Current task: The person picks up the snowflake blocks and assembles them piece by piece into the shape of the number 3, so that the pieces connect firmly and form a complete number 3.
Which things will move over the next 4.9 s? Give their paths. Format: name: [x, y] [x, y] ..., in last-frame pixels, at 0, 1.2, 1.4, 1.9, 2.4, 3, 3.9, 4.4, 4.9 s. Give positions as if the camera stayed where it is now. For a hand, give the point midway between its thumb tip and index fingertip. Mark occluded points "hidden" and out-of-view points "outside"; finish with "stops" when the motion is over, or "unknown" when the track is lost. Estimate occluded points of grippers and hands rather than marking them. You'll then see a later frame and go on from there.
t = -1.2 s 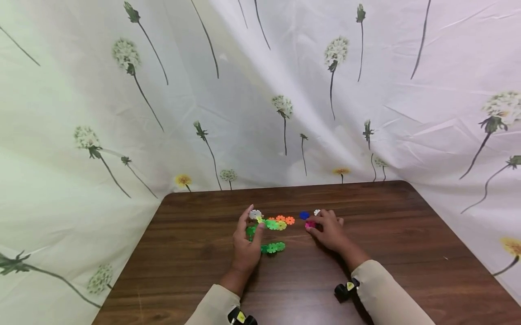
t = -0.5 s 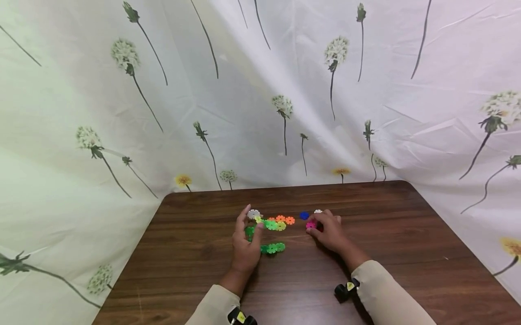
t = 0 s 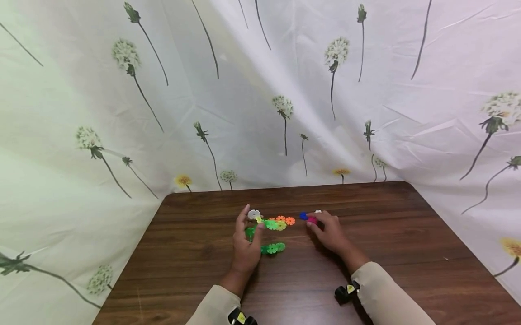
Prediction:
pink snowflake block: [312, 219] [292, 205] [286, 203] [278, 205] [271, 207] [267, 210] [266, 210] [269, 208] [271, 208]
right hand: [296, 219] [279, 204] [273, 202] [265, 206] [258, 207] [254, 211] [252, 211] [255, 208] [258, 208]

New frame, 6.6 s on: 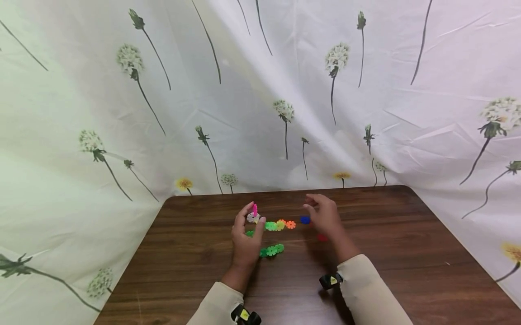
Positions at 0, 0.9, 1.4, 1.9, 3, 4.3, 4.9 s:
white snowflake block: hidden [318, 218] [319, 218] [319, 218] [321, 217] [287, 203] [276, 207]
right hand: [294, 200] [307, 211] [308, 216] [309, 218] [311, 216] [279, 202] [269, 206]

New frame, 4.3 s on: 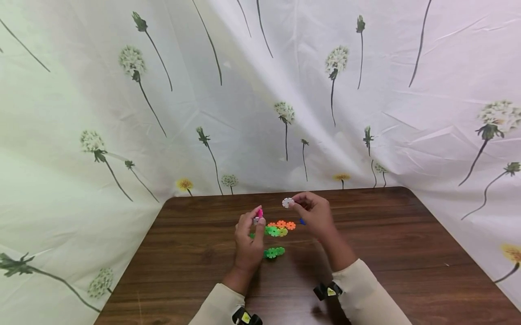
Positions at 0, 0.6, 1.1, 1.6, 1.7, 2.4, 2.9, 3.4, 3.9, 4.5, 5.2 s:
white snowflake block: [287, 203] [276, 207] [273, 209] [270, 211] [270, 212] [268, 212] [264, 210] stops
right hand: [280, 203] [269, 207] [266, 209] [263, 212] [263, 213] [262, 209] [287, 192] [290, 200] [294, 210] [294, 217] [293, 221]

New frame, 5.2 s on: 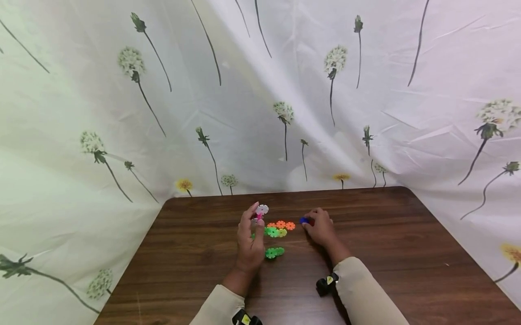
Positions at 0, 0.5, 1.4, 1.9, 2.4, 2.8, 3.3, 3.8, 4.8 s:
blue snowflake block: [304, 220] [305, 219] [299, 209] [288, 203] [281, 205] [279, 206] [278, 209] [277, 209] [265, 205]
right hand: [293, 221] [293, 220] [285, 207] [276, 203] [269, 205] [266, 205] [264, 208] [263, 209] [289, 197]

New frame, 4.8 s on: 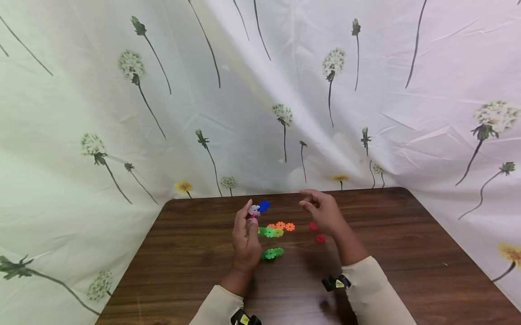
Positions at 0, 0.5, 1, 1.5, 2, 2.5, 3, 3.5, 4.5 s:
red snowflake block: [313, 227] [313, 227] [313, 227] [313, 226] [314, 227] [315, 224] [309, 219] [297, 212] [280, 210]
right hand: [289, 198] [295, 208] [300, 215] [301, 223] [302, 227] [303, 224] [295, 220] [286, 215] [270, 213]

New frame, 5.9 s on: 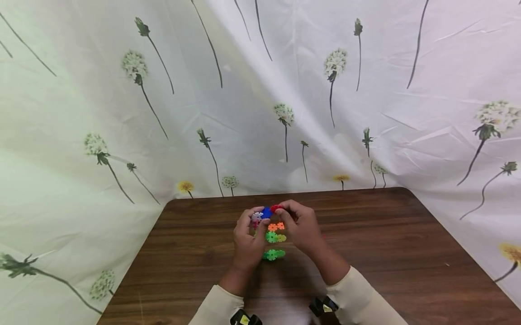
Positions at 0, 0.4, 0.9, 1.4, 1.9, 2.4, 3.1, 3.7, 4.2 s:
blue snowflake block: [266, 213] [267, 213] [267, 215] [265, 214] [261, 211] [255, 209] stops
red snowflake block: [275, 209] [276, 209] [276, 210] [275, 210] [271, 209] [264, 205] stops
left hand: [256, 213] [257, 214] [257, 214] [255, 212] [251, 211] [250, 205] stops
right hand: [265, 211] [264, 213] [264, 214] [263, 215] [272, 211] [297, 218] [306, 223] [309, 228] [309, 237]

